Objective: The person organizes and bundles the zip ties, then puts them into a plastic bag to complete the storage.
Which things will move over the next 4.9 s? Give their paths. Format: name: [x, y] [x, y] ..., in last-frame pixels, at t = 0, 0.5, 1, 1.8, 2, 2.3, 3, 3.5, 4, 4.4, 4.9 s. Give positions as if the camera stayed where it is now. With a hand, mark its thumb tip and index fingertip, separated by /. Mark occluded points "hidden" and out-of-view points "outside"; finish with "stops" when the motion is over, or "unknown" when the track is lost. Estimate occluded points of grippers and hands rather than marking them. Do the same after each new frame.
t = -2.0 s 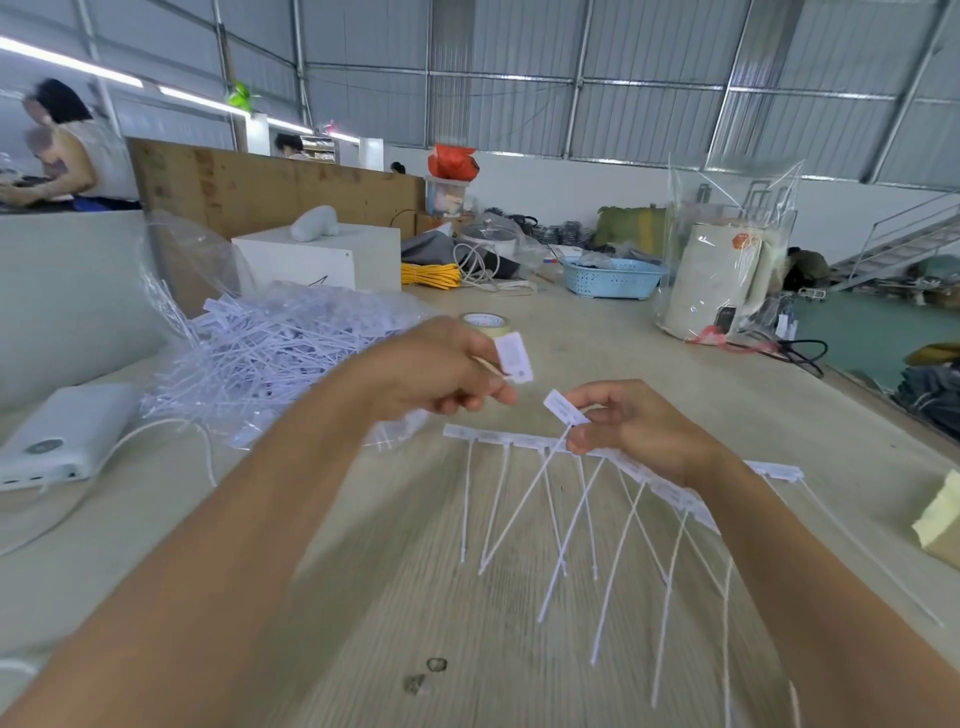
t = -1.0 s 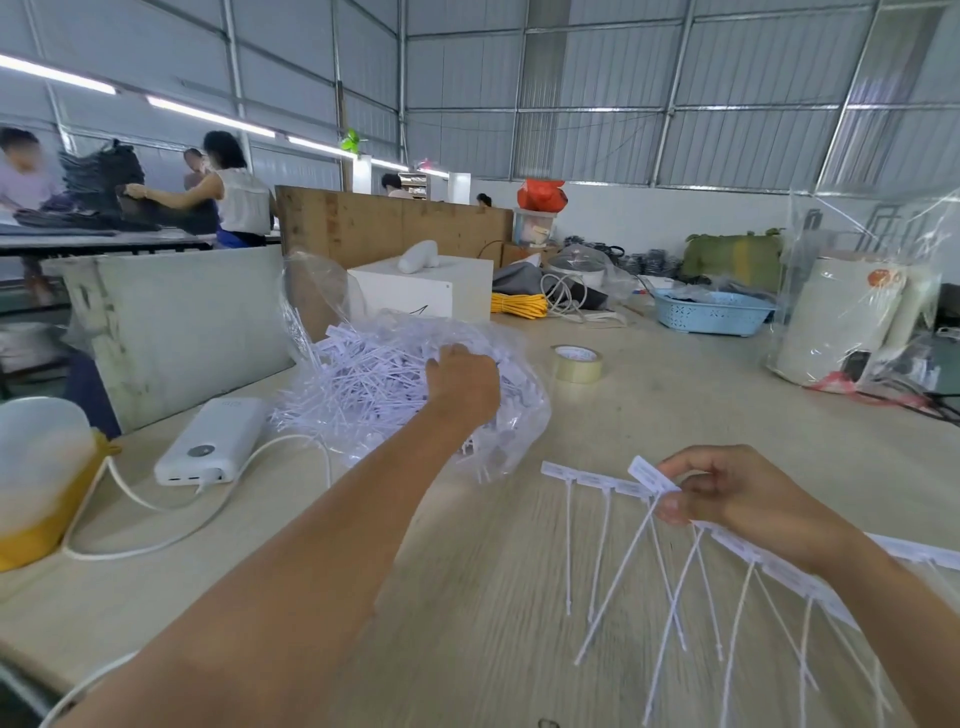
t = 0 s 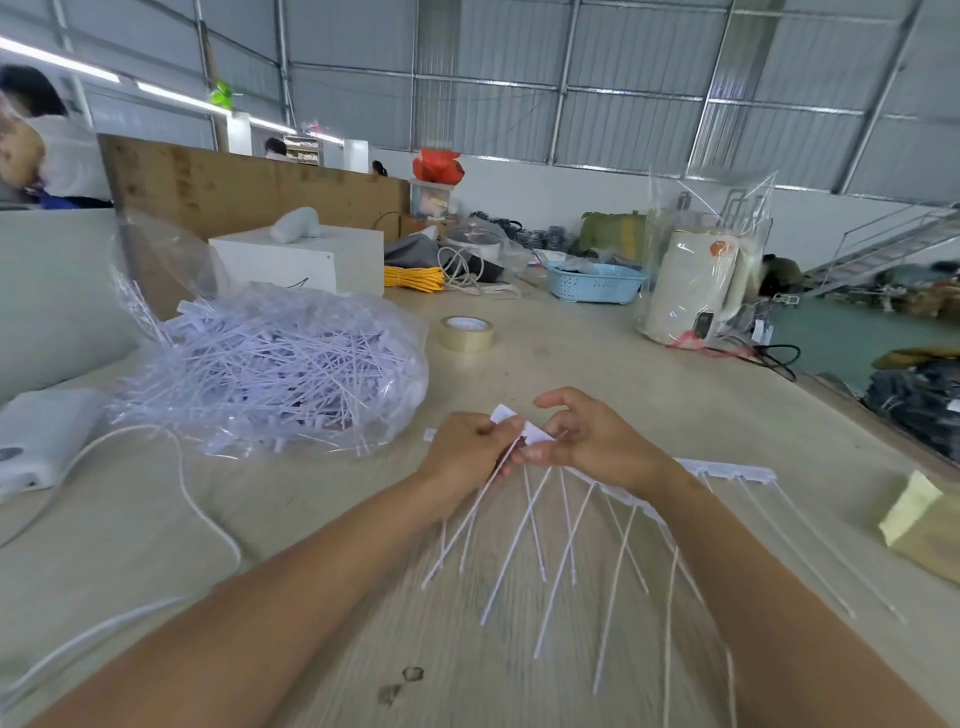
strip of white zip ties: [585, 503] [586, 501] [593, 504] [642, 495] [622, 492] [627, 498] [582, 505] [591, 498] [570, 493] [570, 502] [619, 498]
white zip tie with tag: hidden hidden hidden [454, 432] [486, 437] [383, 378] hidden hidden hidden hidden hidden
left hand: [517, 417]/[522, 451] [524, 407]/[528, 442] [522, 419]/[511, 447] [501, 375]/[502, 417] [507, 383]/[524, 421] [421, 361]/[400, 405] [344, 364]/[339, 342] [522, 367]/[497, 400] [516, 388]/[519, 429] [519, 404]/[503, 444] [502, 411]/[489, 430]
right hand: [527, 455]/[529, 417] [526, 435]/[540, 461] [523, 437]/[542, 457] [573, 391]/[578, 418] [546, 395]/[542, 413] [547, 405]/[552, 434] [504, 412]/[498, 431] [535, 434]/[507, 416] [521, 431]/[524, 420] [512, 438]/[525, 463] [537, 458]/[557, 474]

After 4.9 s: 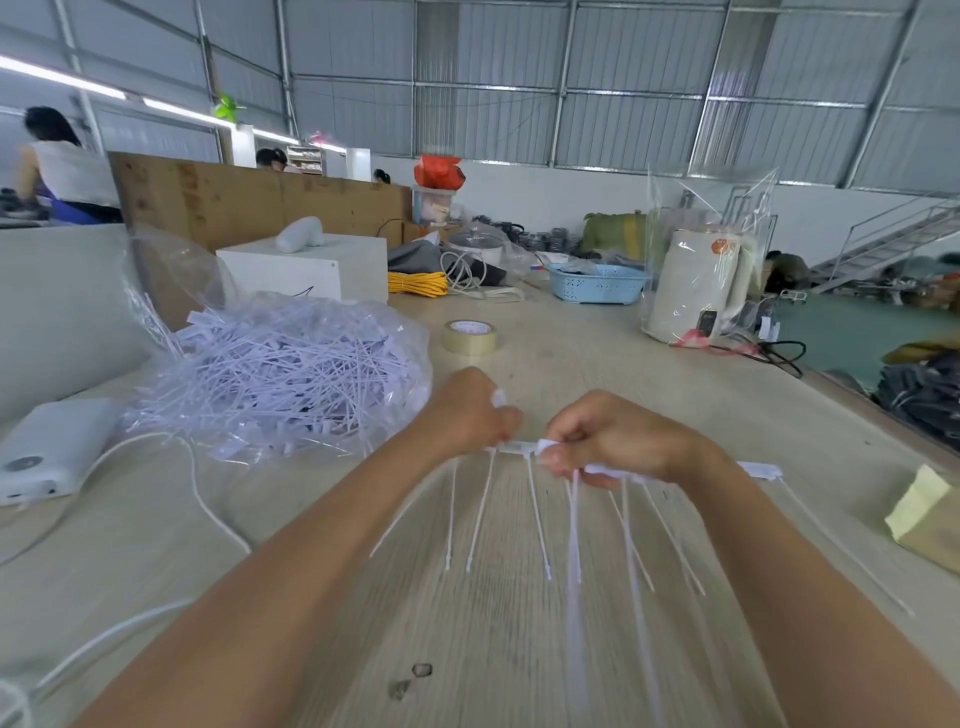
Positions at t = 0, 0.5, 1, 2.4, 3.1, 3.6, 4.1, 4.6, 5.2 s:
strip of white zip ties: [622, 495] [587, 479] [569, 491] [548, 479] [548, 490] [549, 492] [562, 493] [586, 471] [581, 470]
small bunch of white zip ties: [487, 413] [505, 436] [498, 448] [484, 414] [485, 428] [486, 418] [487, 419] [512, 415] [520, 377]
left hand: [506, 412]/[494, 431] [502, 356]/[529, 426] [540, 400]/[534, 441] [516, 399]/[511, 410] [518, 372]/[519, 415] [521, 377]/[512, 416] [526, 386]/[508, 421] [508, 332]/[525, 411] [551, 344]/[522, 364]
right hand: [541, 458]/[561, 473] [541, 399]/[530, 414] [520, 396]/[495, 374] [523, 437]/[516, 447] [515, 416]/[508, 442] [514, 413]/[515, 446] [525, 421]/[540, 447] [517, 392]/[529, 399] [525, 377]/[524, 400]

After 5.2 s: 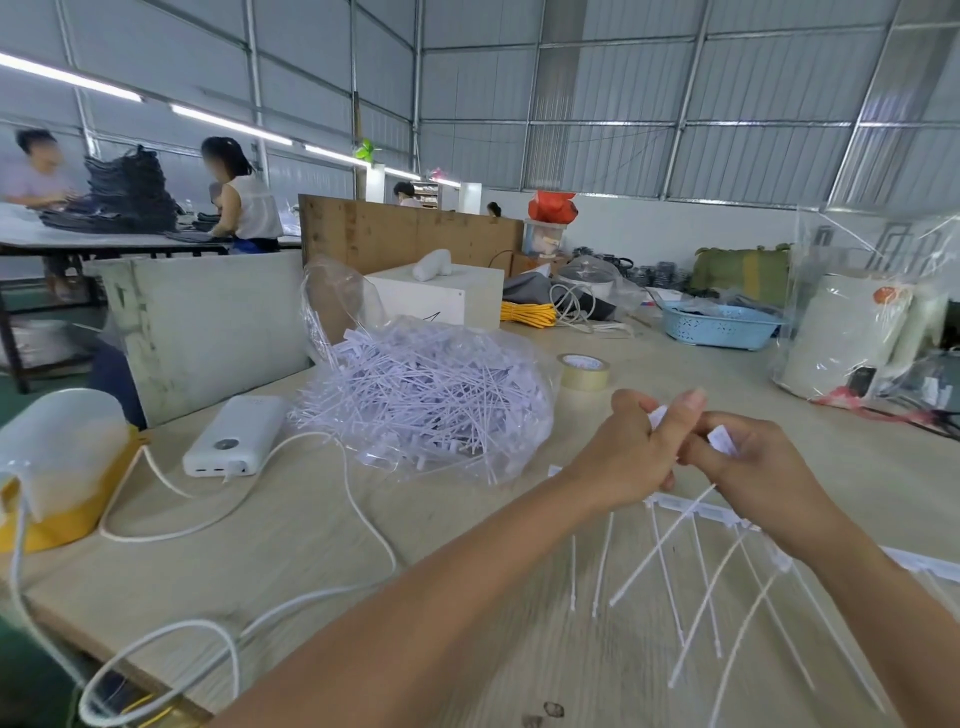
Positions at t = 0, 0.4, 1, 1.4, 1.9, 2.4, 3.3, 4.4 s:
strip of white zip ties: [727, 533] [722, 531] [563, 491] [593, 498] [614, 516] [624, 526] [798, 597] [719, 572]
left hand: [701, 394]/[659, 410] [632, 446]/[638, 452] [426, 412]/[437, 424] [451, 361]/[457, 353] [495, 390]/[456, 344] [481, 444]/[483, 374] [701, 497]/[683, 507] [685, 497]/[690, 520]
right hand: [666, 425]/[664, 449] [666, 414]/[667, 441] [501, 392]/[509, 370] [557, 406]/[562, 369] [566, 427]/[562, 382] [566, 447]/[553, 395] [680, 528]/[695, 468] [697, 523]/[714, 545]

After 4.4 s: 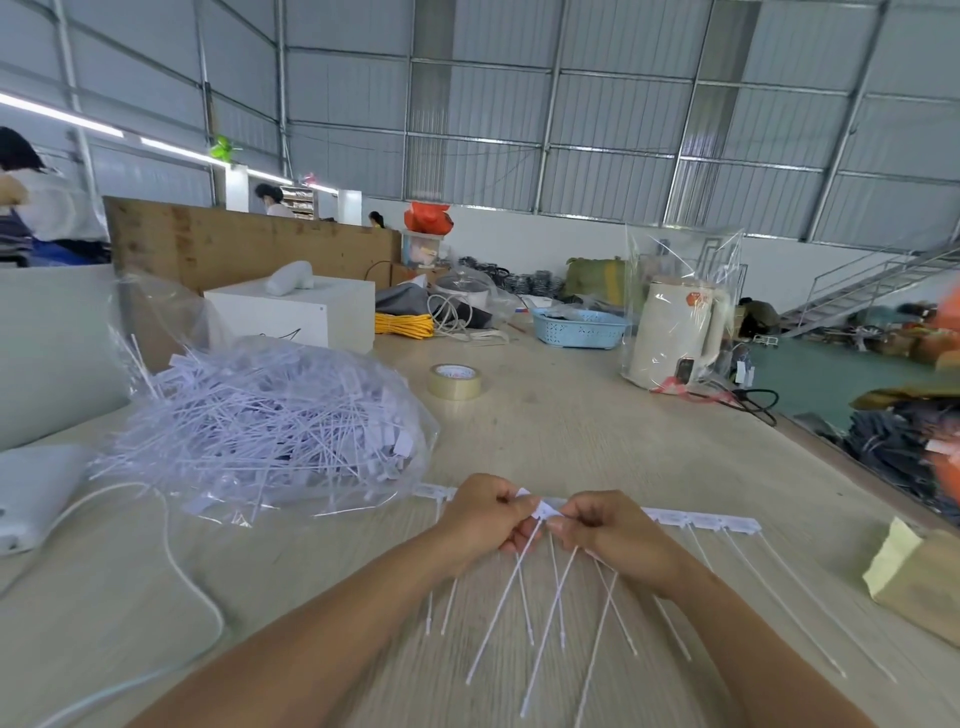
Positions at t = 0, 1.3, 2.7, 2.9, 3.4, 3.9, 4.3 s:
strip of white zip ties: [567, 563] [555, 576] [586, 557] [560, 543] [554, 537] [542, 539] [542, 542]
left hand: [537, 497]/[540, 518] [531, 500]/[522, 523] [536, 489]/[536, 494] [542, 494]/[541, 507] [552, 514]/[564, 511] [562, 464]/[550, 525] [548, 472]/[535, 506]
right hand: [547, 520]/[561, 538] [542, 519]/[537, 530] [559, 496]/[566, 518] [546, 500]/[543, 506] [547, 503]/[534, 486] [539, 506]/[539, 496] [536, 499]/[547, 534]

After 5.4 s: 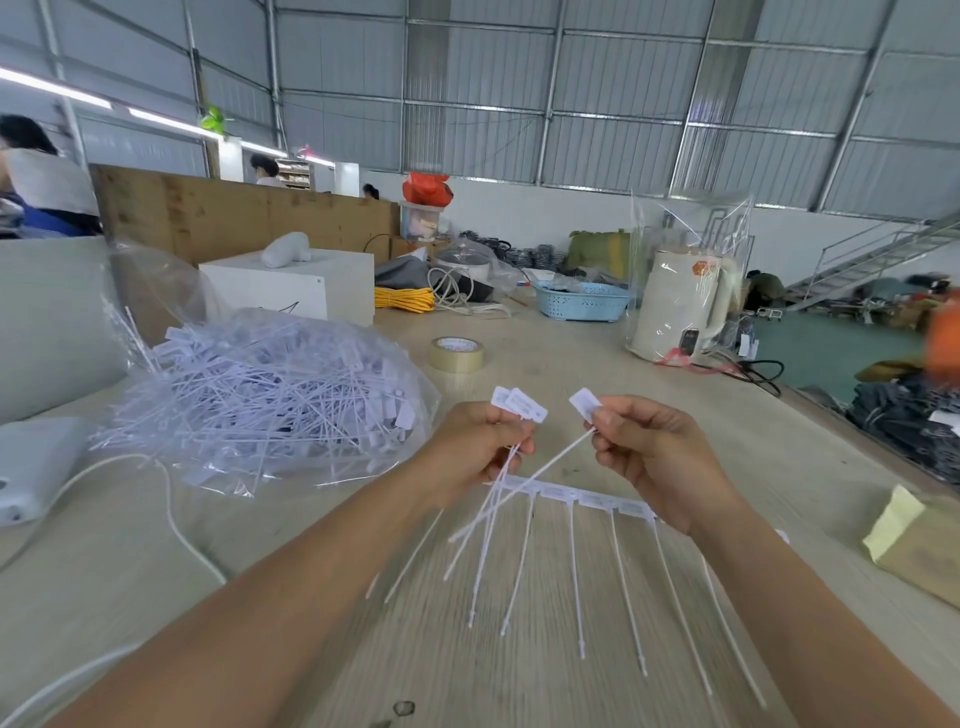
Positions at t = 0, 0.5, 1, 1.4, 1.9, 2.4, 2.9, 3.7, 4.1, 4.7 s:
strip of white zip ties: [567, 443] [552, 467] [546, 472] [547, 459] [559, 432] [553, 450] [499, 445] hidden hidden hidden
clear plastic bag of white zip ties: [270, 396] [270, 396] [270, 396] [270, 396] [270, 396] [270, 396] [270, 396] [269, 373] [278, 366] [234, 383]
left hand: [532, 428]/[533, 437] [554, 455]/[559, 460] [569, 467]/[569, 460] [563, 473]/[568, 493] [555, 451]/[540, 477] [539, 470]/[539, 477] [465, 469]/[459, 496] [324, 384]/[300, 360] [360, 377]/[326, 319] [282, 461]/[279, 454]
right hand: [593, 416]/[585, 411] [564, 438]/[556, 432] [565, 433]/[555, 420] [554, 441]/[541, 443] [561, 417]/[560, 435] [550, 436]/[563, 448] [483, 435]/[492, 408] [406, 348]/[395, 258] [434, 355]/[386, 261] [320, 363]/[290, 351]

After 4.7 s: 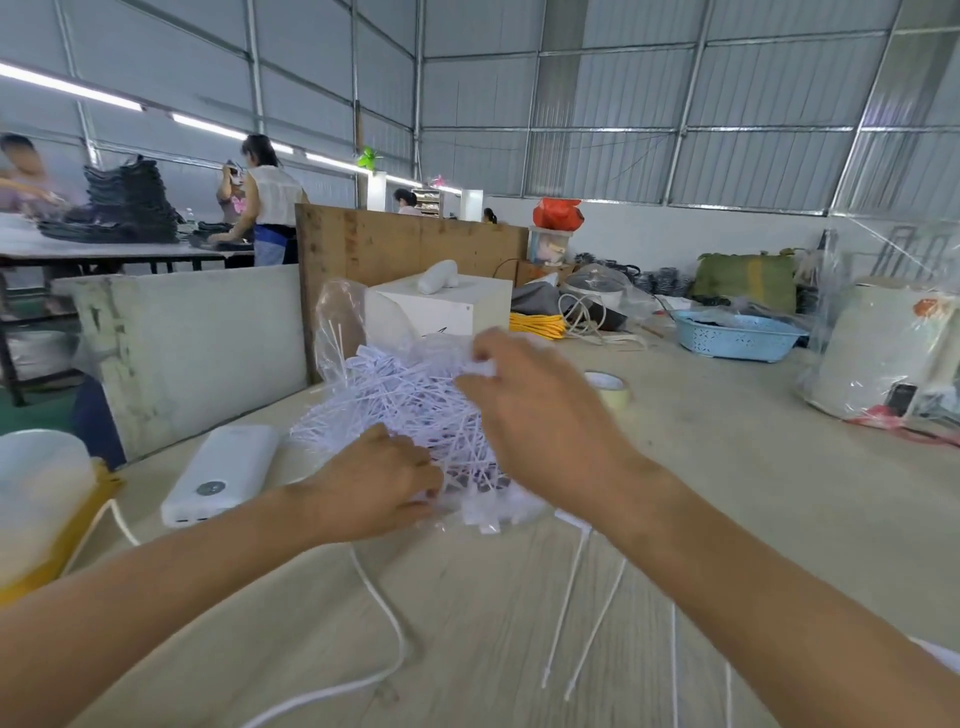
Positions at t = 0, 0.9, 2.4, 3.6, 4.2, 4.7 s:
clear plastic bag of white zip ties: [420, 420] [449, 412] [449, 406] [461, 414] [459, 405] [443, 415]
left hand: [448, 501]/[442, 490] [360, 506]/[359, 468] [487, 444]/[537, 399] [592, 515]/[614, 496] [496, 533]/[479, 486] [399, 520]/[412, 485]
right hand: [504, 408]/[473, 391] [458, 451]/[432, 410] [600, 458]/[576, 474] [738, 622]/[732, 561] [599, 522]/[536, 462] [628, 502]/[604, 502]

